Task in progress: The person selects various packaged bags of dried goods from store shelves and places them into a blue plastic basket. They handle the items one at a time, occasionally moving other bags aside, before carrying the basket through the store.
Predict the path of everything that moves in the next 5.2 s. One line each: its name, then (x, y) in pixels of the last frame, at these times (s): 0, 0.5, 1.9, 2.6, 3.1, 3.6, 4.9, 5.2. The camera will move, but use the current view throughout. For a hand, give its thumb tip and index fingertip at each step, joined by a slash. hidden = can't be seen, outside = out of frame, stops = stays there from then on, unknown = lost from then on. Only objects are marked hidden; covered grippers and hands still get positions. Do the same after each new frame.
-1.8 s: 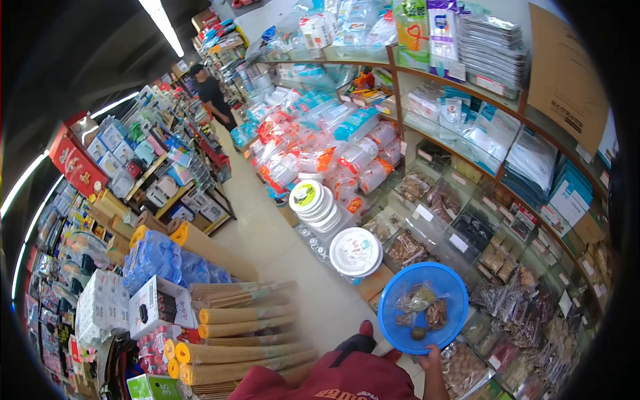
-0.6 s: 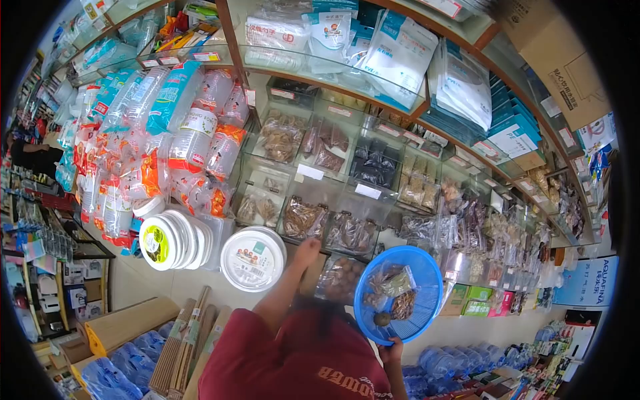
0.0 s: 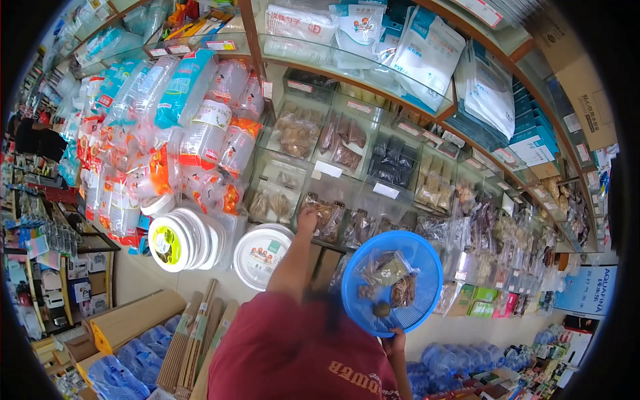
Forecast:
blue plastic basket: (392, 283) (388, 276) (393, 267) (405, 288) (409, 298) (404, 300) (361, 290) (360, 287)
clear bag of pale dried slices: (271, 205) (270, 203) (357, 258) (412, 306) (415, 314) (411, 317) hidden hidden
small clear bag of beige dried pieces: (367, 291) (367, 284) (371, 281) (387, 299) (401, 314) (415, 326) (350, 301) (353, 305)
left hand: (314, 212)/(314, 211) (281, 196)/(282, 201) (342, 276)/(339, 275) (384, 293)/(383, 288) (395, 318)/(397, 313) (404, 333)/(407, 320) (370, 320)/(360, 306) (355, 314)/(351, 303)
right hand: (392, 329)/(387, 317) (392, 319)/(389, 311) (404, 311)/(403, 301) (419, 325)/(421, 314) (424, 329)/(423, 320) (420, 331)/(420, 322) (386, 328)/(381, 319) (383, 326)/(378, 318)

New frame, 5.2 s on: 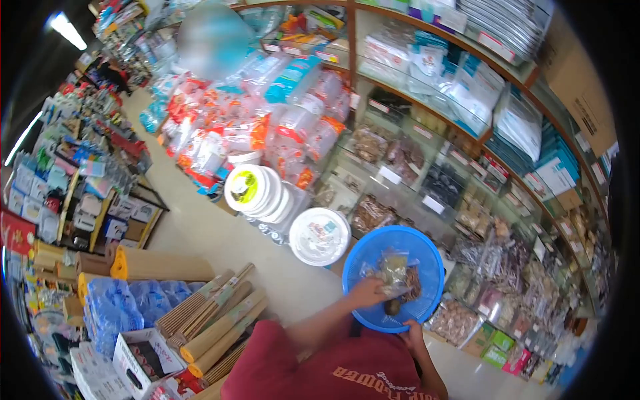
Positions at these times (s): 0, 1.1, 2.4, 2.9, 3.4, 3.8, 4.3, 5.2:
blue plastic basket: (394, 279) (427, 313) outside outside outside (496, 390) (517, 374) (527, 354)
small clear bag of beige dried pieces: (385, 287) (414, 306) (440, 397) outside (472, 394) (494, 383) (514, 368) (519, 357)
left hand: (385, 295)/(383, 286) (392, 288)/(398, 292) (394, 334)/(389, 328) (444, 353)/(443, 352) (463, 354)/(454, 350) (457, 373)/(455, 368) (482, 366)/(485, 363) (502, 359)/(495, 360)
right hand: (404, 322)/(401, 315) (415, 353)/(415, 350) outside outside outside outside (500, 399)/(502, 392) (525, 377)/(521, 370)

